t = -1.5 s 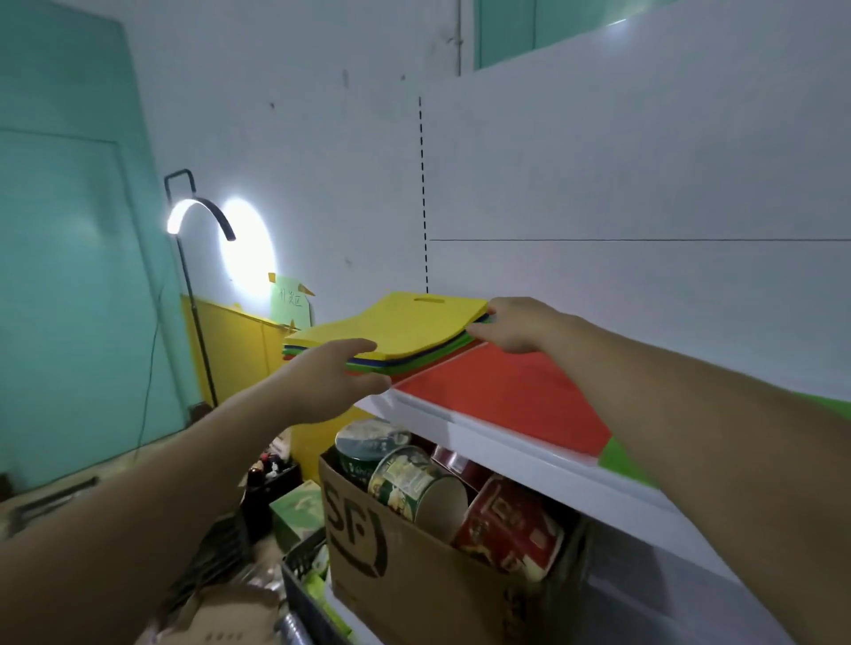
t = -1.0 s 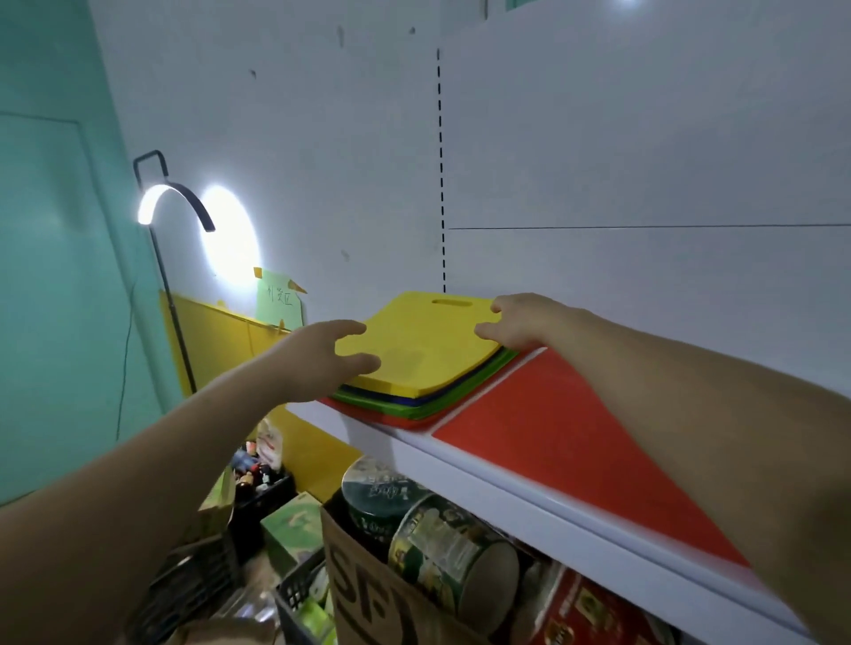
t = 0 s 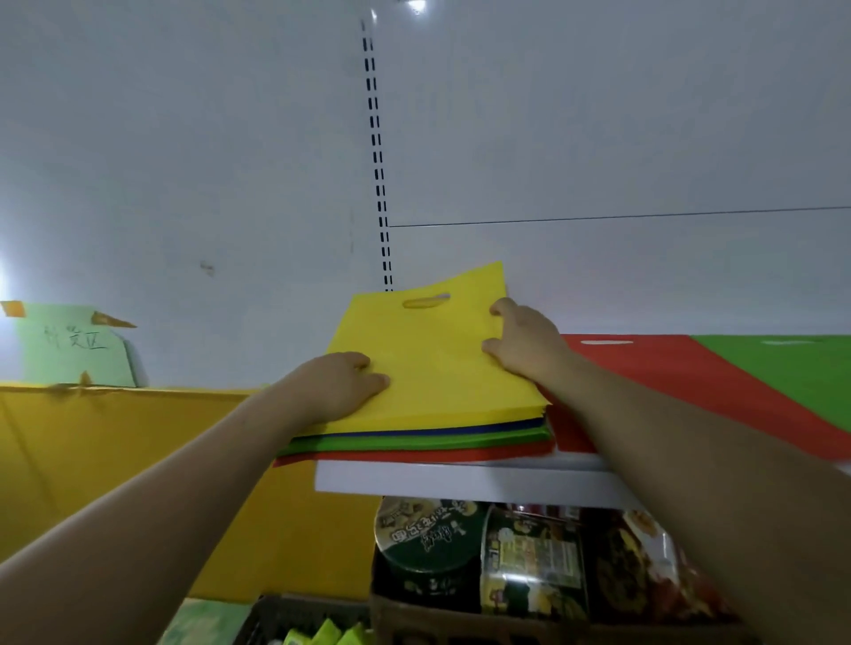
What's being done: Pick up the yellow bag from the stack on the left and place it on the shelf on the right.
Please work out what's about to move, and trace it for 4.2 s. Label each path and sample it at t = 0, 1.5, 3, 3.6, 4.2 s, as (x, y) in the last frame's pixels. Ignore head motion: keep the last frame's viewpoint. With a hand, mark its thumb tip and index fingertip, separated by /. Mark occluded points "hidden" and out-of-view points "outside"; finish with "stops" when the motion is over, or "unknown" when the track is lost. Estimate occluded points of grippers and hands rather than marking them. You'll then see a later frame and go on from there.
yellow bag with cut-out handle: (425, 356) (499, 332) hidden hidden outside
left hand: (389, 372)/(367, 354) (390, 350)/(390, 292) unknown
right hand: (484, 338)/(494, 306) (633, 271)/(648, 211) unknown

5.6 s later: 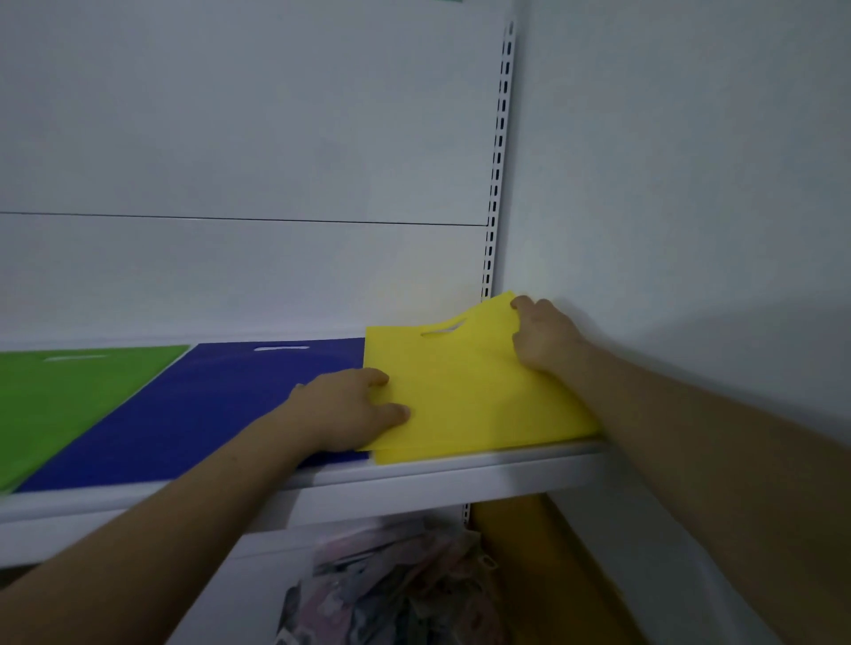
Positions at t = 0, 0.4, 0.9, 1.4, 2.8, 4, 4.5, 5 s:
left hand: (410, 404)/(385, 370) (441, 429)/(417, 384) (453, 459)/(433, 394) (454, 458)/(437, 397) outside outside outside outside
right hand: (520, 332)/(515, 300) (477, 360)/(494, 348) (476, 362)/(499, 351) (473, 371)/(500, 354) outside outside outside outside

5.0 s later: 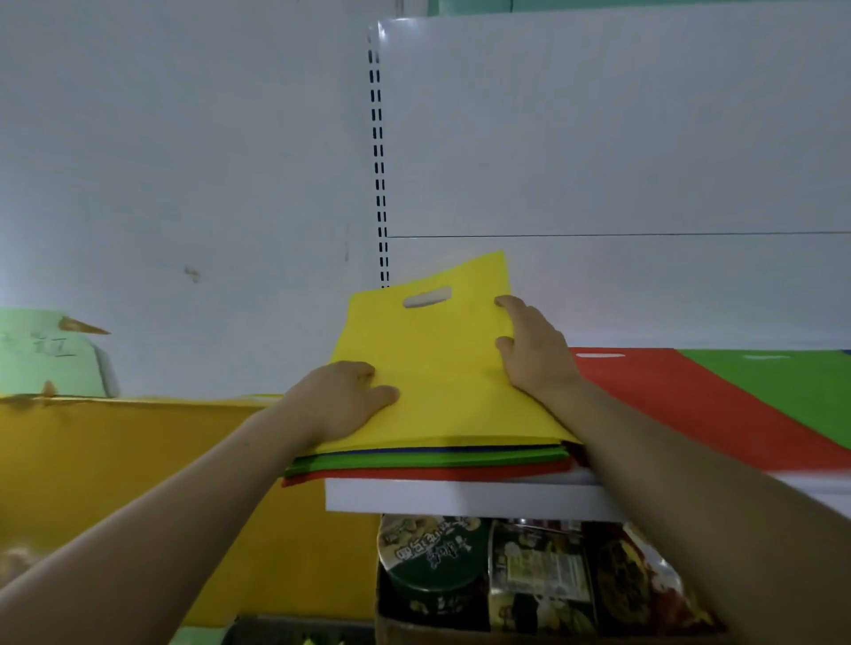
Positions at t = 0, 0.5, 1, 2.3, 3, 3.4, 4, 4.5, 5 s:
yellow bag with cut-out handle: (432, 362) (444, 329) (430, 323) outside hidden hidden hidden hidden outside
left hand: (397, 382)/(372, 361) (355, 341)/(344, 316) (334, 351)/(333, 302) (802, 525)/(828, 441) unknown
right hand: (500, 337)/(495, 299) (536, 289)/(545, 259) (504, 281)/(513, 243) outside unknown

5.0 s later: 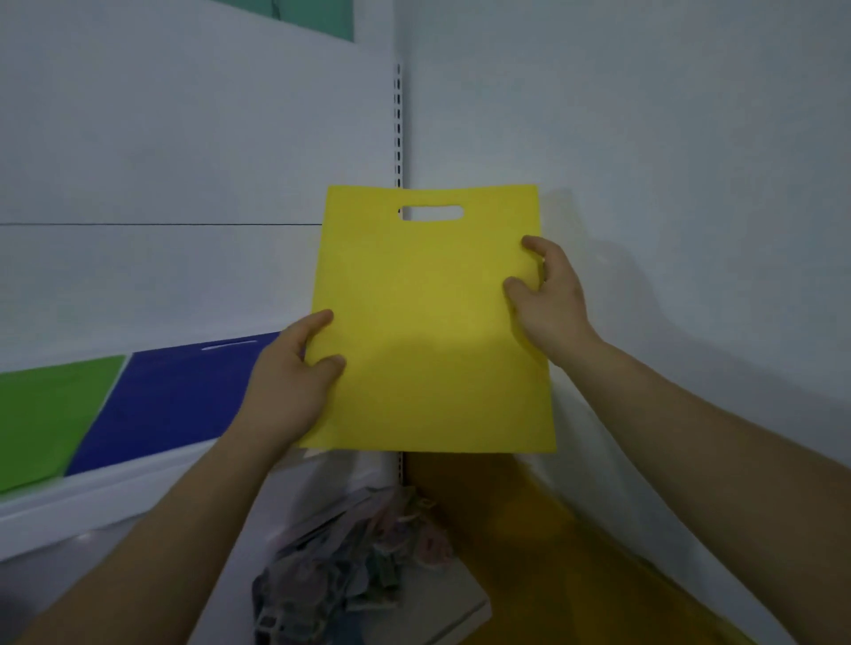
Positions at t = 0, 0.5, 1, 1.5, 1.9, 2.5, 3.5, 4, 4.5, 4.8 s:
yellow bag with cut-out handle: (429, 322) (395, 317) (402, 346) (403, 350) (408, 347) (414, 345) (331, 346) stops
left hand: (338, 350)/(329, 302) (350, 331)/(320, 289) (370, 354)/(341, 336) (390, 358)/(348, 347) (420, 386)/(389, 350) (420, 379)/(391, 347) outside unknown
right hand: (512, 275)/(524, 234) (437, 264)/(438, 234) (432, 302)/(425, 283) (412, 327)/(420, 316) (415, 328)/(425, 321) (419, 323)/(427, 317) outside unknown

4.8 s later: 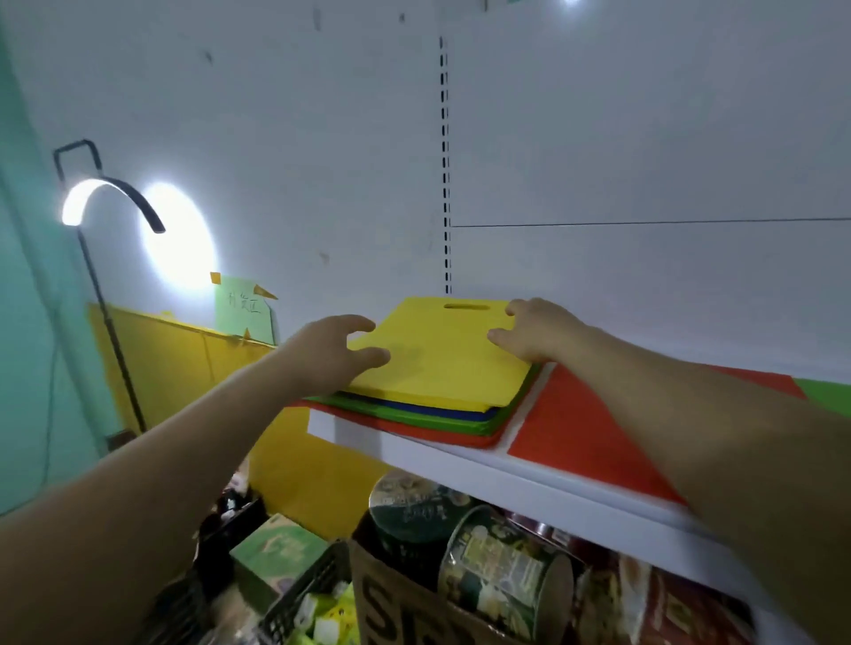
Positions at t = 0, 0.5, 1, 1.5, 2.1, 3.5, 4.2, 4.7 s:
yellow bag with cut-out handle: (436, 352) (440, 356) (432, 325) (427, 283) (393, 281) hidden hidden hidden
left hand: (390, 349)/(375, 320) (391, 357)/(392, 340) (383, 350)/(374, 319) (346, 320)/(349, 286) (320, 294)/(324, 248) unknown
right hand: (487, 330)/(510, 303) (500, 343)/(538, 315) (510, 304)/(516, 277) (523, 265)/(532, 242) (501, 236)/(541, 187) unknown

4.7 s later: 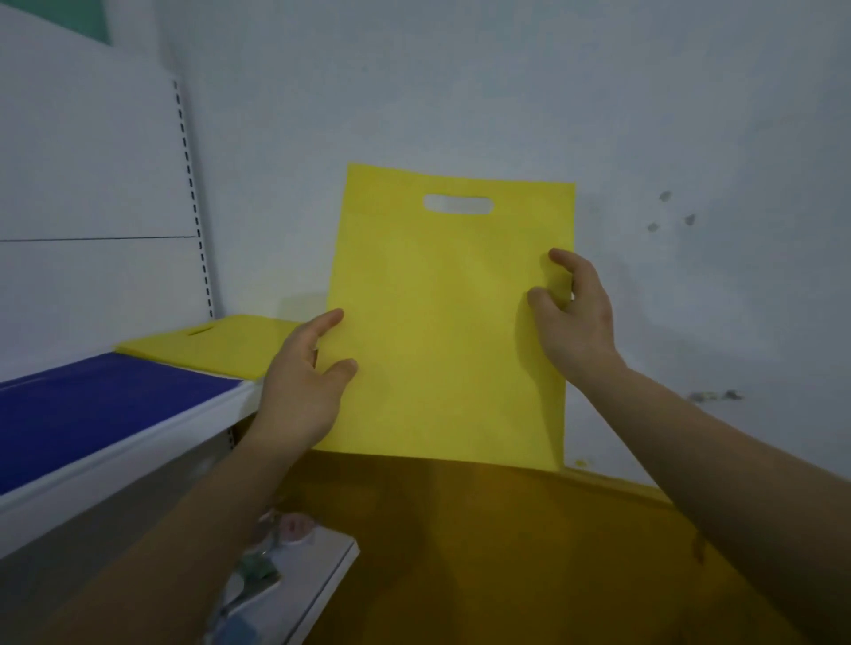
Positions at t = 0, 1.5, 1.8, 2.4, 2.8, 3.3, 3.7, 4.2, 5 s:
yellow bag with cut-out handle: (448, 319) (279, 291) (278, 302) (281, 324) (290, 319) (297, 318) (307, 311) (307, 311) hidden
left hand: (351, 351)/(342, 302) (197, 333)/(153, 301) (223, 344)/(173, 322) (233, 355)/(187, 352) (284, 366)/(237, 351) (282, 367)/(243, 350) (254, 355)/(216, 339) (68, 443)/outside unknown
right hand: (541, 285)/(553, 245) (290, 268)/(286, 238) (273, 282)/(261, 260) (252, 333)/(253, 326) (262, 327)/(263, 325) (261, 331)/(266, 327) (214, 326)/(212, 314) (28, 368)/(13, 343) unknown

